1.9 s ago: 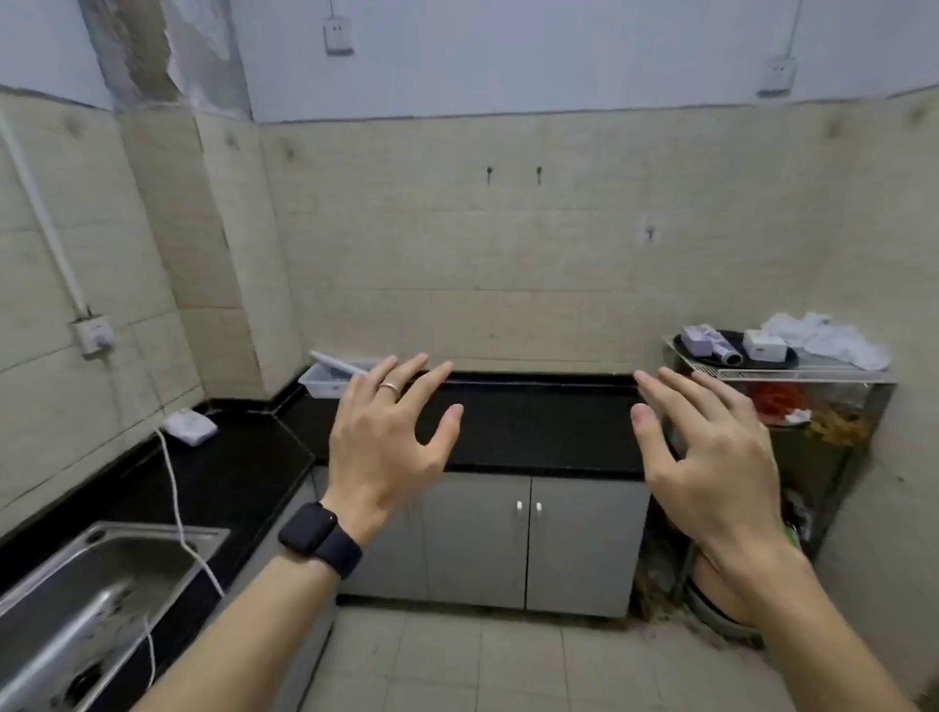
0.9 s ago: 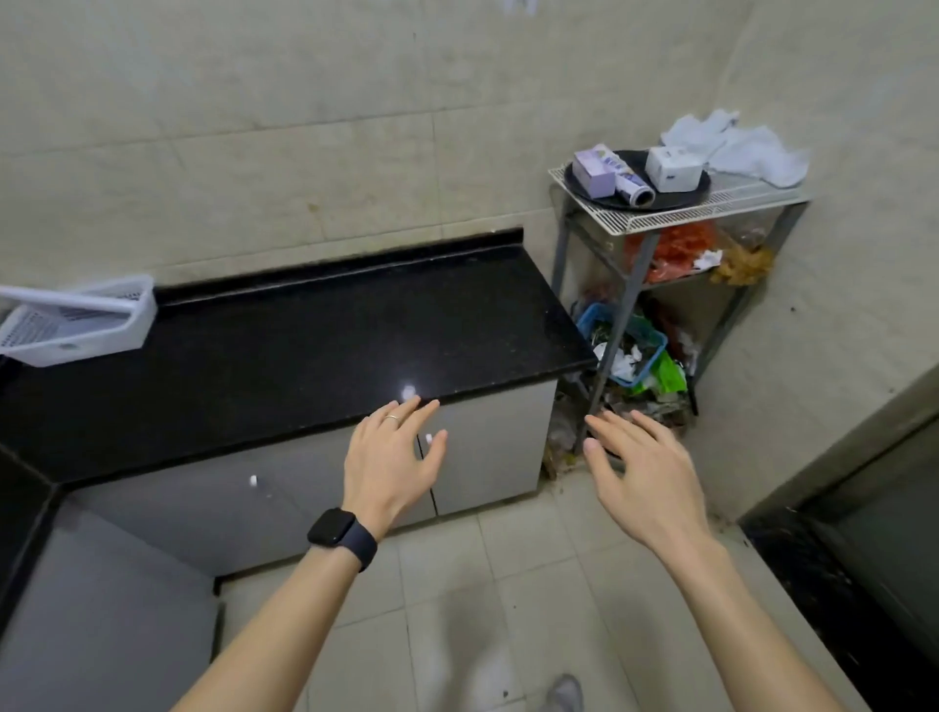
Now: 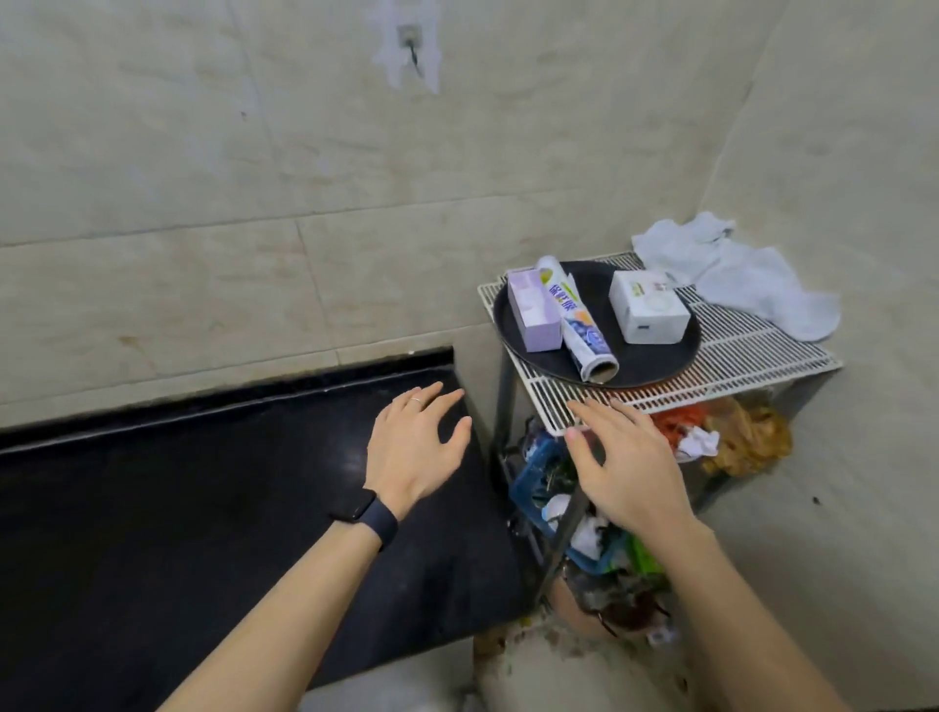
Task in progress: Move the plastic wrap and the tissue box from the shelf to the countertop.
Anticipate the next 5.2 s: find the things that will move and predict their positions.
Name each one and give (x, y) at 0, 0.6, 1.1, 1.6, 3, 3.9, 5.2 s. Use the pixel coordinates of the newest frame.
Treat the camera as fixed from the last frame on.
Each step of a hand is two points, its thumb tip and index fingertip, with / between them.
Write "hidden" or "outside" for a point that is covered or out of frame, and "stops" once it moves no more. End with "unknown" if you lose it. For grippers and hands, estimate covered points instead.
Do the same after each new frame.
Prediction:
light purple cardboard box: (533, 308) (535, 303) (530, 308) (418, 301) (218, 548) hidden (222, 546)
plastic wrap roll in printed packaging: (575, 319) (571, 312) (571, 314) (551, 285) (256, 538) (252, 509) (252, 509)
white rectangular tissue pack: (648, 305) (648, 305) (648, 305) (648, 305) (648, 305) (648, 305) (490, 311)
left hand: (464, 421)/(457, 391) (549, 286)/(527, 273) (556, 298)/(519, 286) (428, 298)/(395, 286) (219, 543)/(204, 519) (513, 309)/(507, 278) (385, 379)/(373, 346)
right hand: (575, 435)/(577, 407) (571, 303)/(575, 285) (561, 327)/(574, 293) (542, 297)/(543, 278) (259, 558)/(267, 516) (588, 299)/(595, 276) (488, 337)/(512, 290)

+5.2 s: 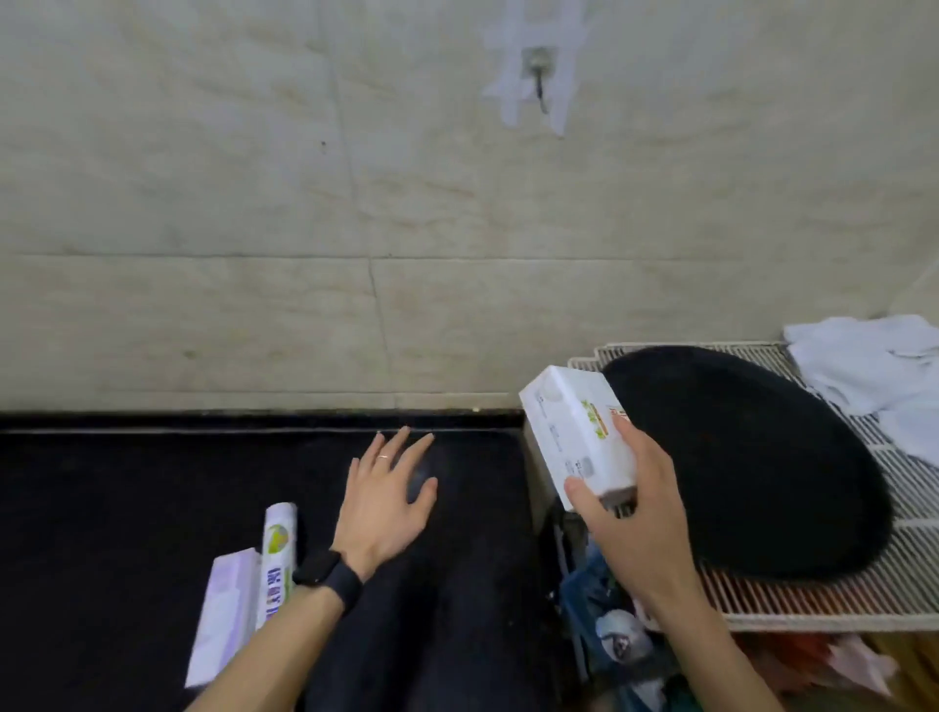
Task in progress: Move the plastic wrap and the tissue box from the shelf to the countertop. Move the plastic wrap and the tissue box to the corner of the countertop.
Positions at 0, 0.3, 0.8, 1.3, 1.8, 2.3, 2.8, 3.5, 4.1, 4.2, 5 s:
light purple cardboard box: (223, 617) (223, 617) (223, 617) (224, 609) (67, 702) outside outside outside outside outside outside
plastic wrap roll in printed packaging: (274, 584) (274, 584) (274, 584) (274, 584) (267, 615) (68, 661) outside outside outside outside outside
white rectangular tissue pack: (581, 435) (351, 585) (336, 592) (343, 595) stops
left hand: (432, 481)/(426, 433) (213, 605)/(198, 573) (228, 625)/(220, 581) (238, 636)/(220, 584) outside/(41, 691) outside outside outside outside outside outside
right hand: (574, 484)/(618, 418) (338, 626)/(376, 553) (297, 656)/(333, 578) (285, 644)/(336, 580) (230, 668)/(293, 589) outside/(76, 618) outside outside outside outside outside

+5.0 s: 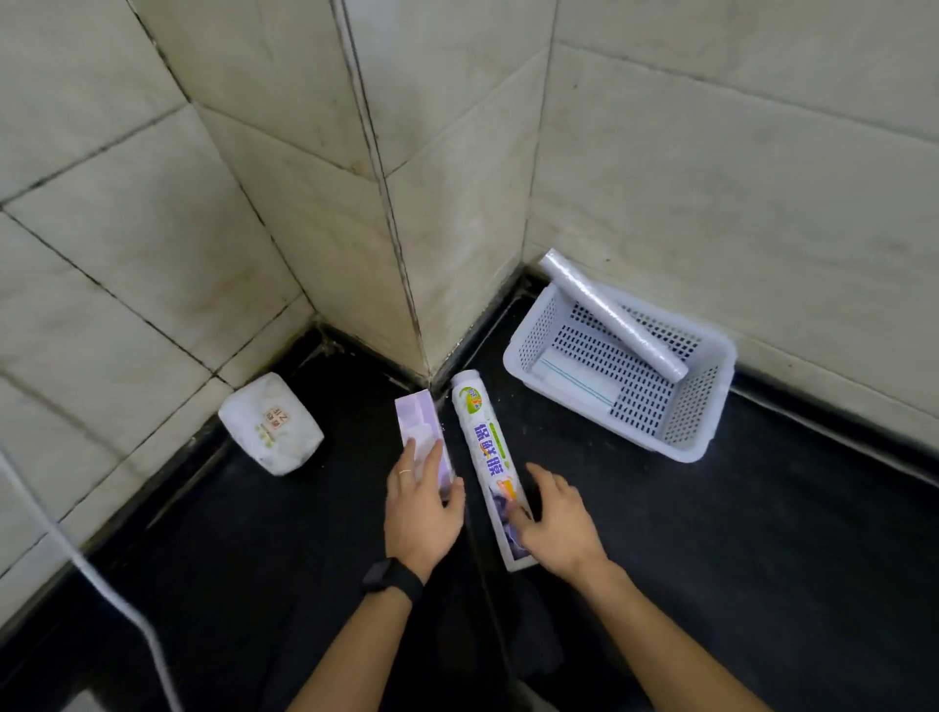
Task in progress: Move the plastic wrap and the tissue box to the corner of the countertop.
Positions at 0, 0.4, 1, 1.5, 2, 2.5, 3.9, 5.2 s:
white rectangular tissue pack: outside outside outside outside outside outside (518, 663) (338, 485)
left hand: (457, 479)/(438, 439) (757, 636)/(743, 565) outside outside outside outside outside/(337, 679) (326, 577)/(285, 549)
right hand: (510, 502)/(532, 463) outside/(907, 692) outside outside outside outside outside/(549, 639) (337, 540)/(336, 472)

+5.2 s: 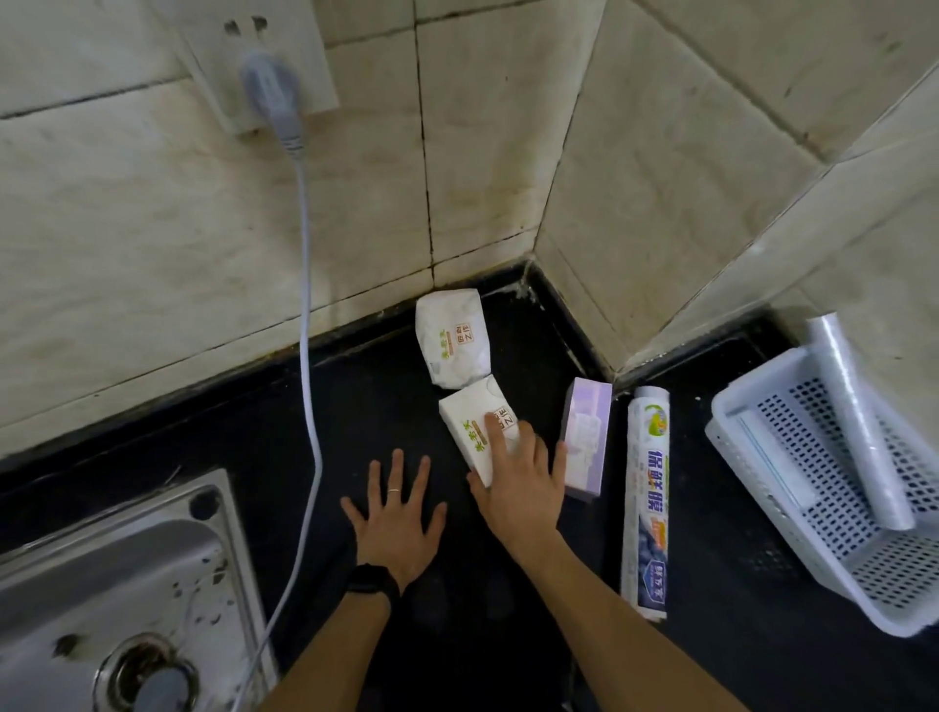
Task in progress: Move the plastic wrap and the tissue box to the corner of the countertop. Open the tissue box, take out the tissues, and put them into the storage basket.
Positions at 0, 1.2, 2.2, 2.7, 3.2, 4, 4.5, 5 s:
light purple cardboard box: (584, 437) (599, 452) outside outside outside outside outside outside
left hand: (442, 502)/(419, 456) (629, 489)/(595, 416) outside outside outside outside outside outside
right hand: (469, 476)/(497, 416) (698, 674)/(728, 631) outside outside outside outside outside outside

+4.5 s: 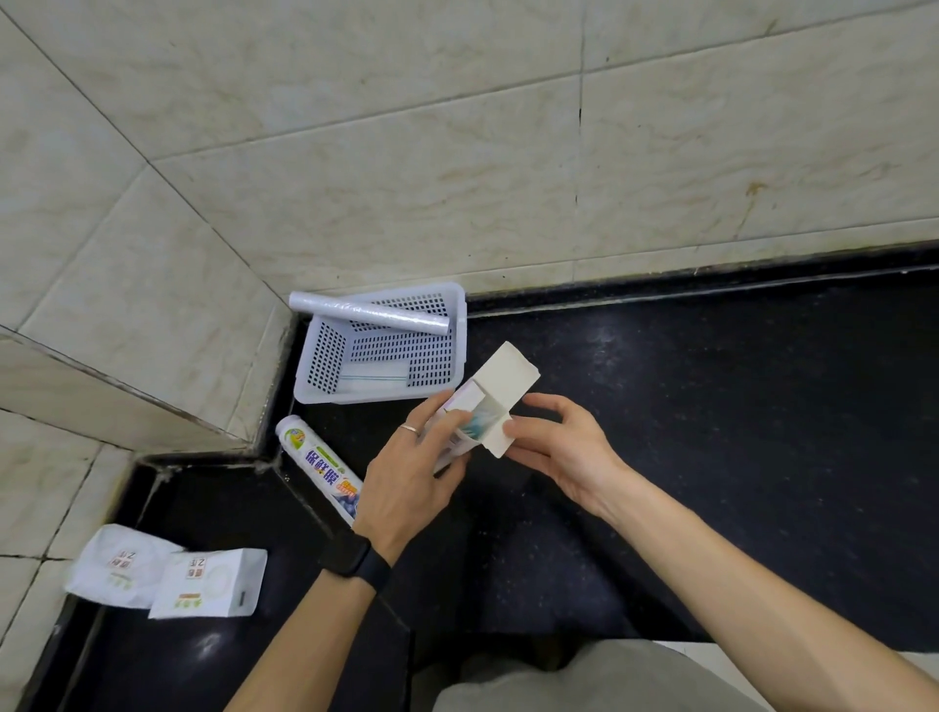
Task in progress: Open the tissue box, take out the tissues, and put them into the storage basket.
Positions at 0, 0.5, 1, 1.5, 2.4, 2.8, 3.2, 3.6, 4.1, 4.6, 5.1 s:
light purple cardboard box: (462, 421) (464, 415) (463, 448) (429, 435) (442, 440) (432, 442) (413, 428) (413, 427) (427, 444) (460, 489) (475, 494)
bundle of clear bags with blue stripe: (478, 421) (476, 412) (474, 421) (456, 431) (480, 438) (472, 440) (485, 427) (486, 425) (525, 423) (585, 433) (497, 432)
left hand: (468, 458)/(466, 410) (476, 448)/(444, 370) (493, 460)/(456, 389) (457, 458)/(438, 389) (477, 471)/(465, 398) (463, 466)/(450, 397) (462, 452)/(455, 384) (466, 447)/(461, 379) (463, 457)/(442, 398) (526, 510)/(493, 430) (476, 433)/(468, 408)
right hand: (505, 430)/(519, 401) (501, 423)/(516, 393) (495, 441)/(526, 381) (500, 428)/(502, 391) (467, 448)/(462, 429) (489, 434)/(488, 429) (483, 446)/(499, 374) (477, 441)/(479, 410) (558, 432)/(559, 416) (617, 453)/(615, 439) (530, 434)/(529, 423)

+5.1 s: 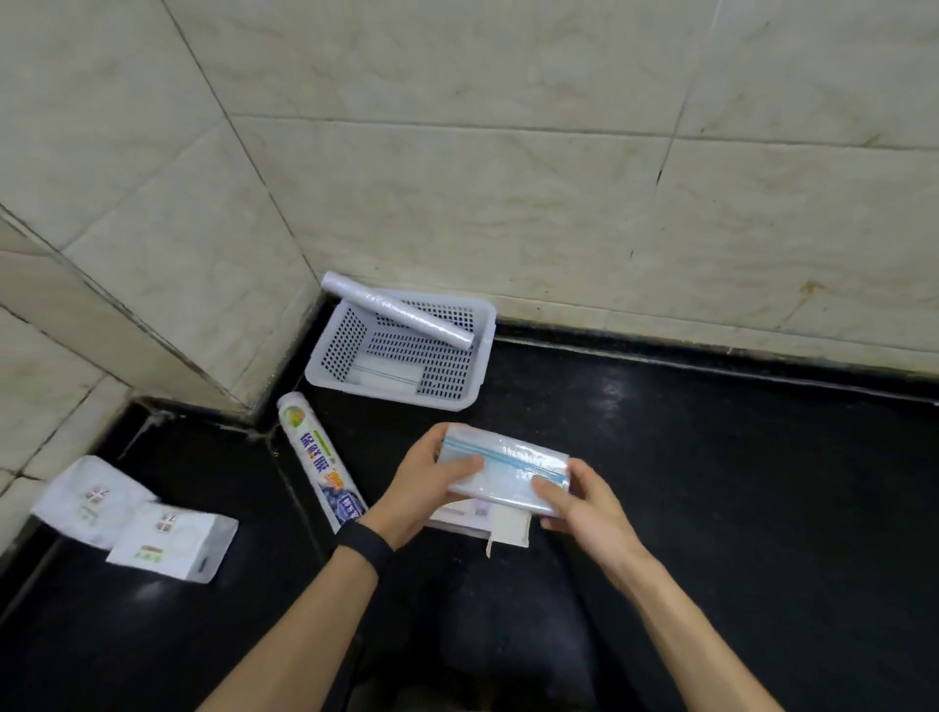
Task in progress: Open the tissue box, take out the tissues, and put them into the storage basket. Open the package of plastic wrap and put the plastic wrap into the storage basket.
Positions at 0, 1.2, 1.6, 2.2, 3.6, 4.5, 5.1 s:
light purple cardboard box: (467, 517) (467, 517) (467, 517) (467, 517) (467, 517) (426, 496) (431, 507)
plastic wrap roll in printed packaging: (324, 465) (324, 465) (324, 465) (324, 465) (324, 467) (306, 480) (435, 408)
bundle of clear bags with blue stripe: (503, 468) (401, 363) (428, 362) (412, 382) stops
left hand: (481, 464)/(479, 436) (383, 332)/(381, 324) (370, 372)/(396, 355) (386, 383)/(393, 369) (328, 473)/(314, 453) (322, 523)/(314, 501) (394, 488)/(375, 413)
right hand: (535, 478)/(536, 466) (413, 372)/(411, 370) (446, 358)/(436, 349) (428, 386)/(433, 370) (440, 475)/(434, 452) (411, 514)/(423, 453) (415, 384)/(431, 377)

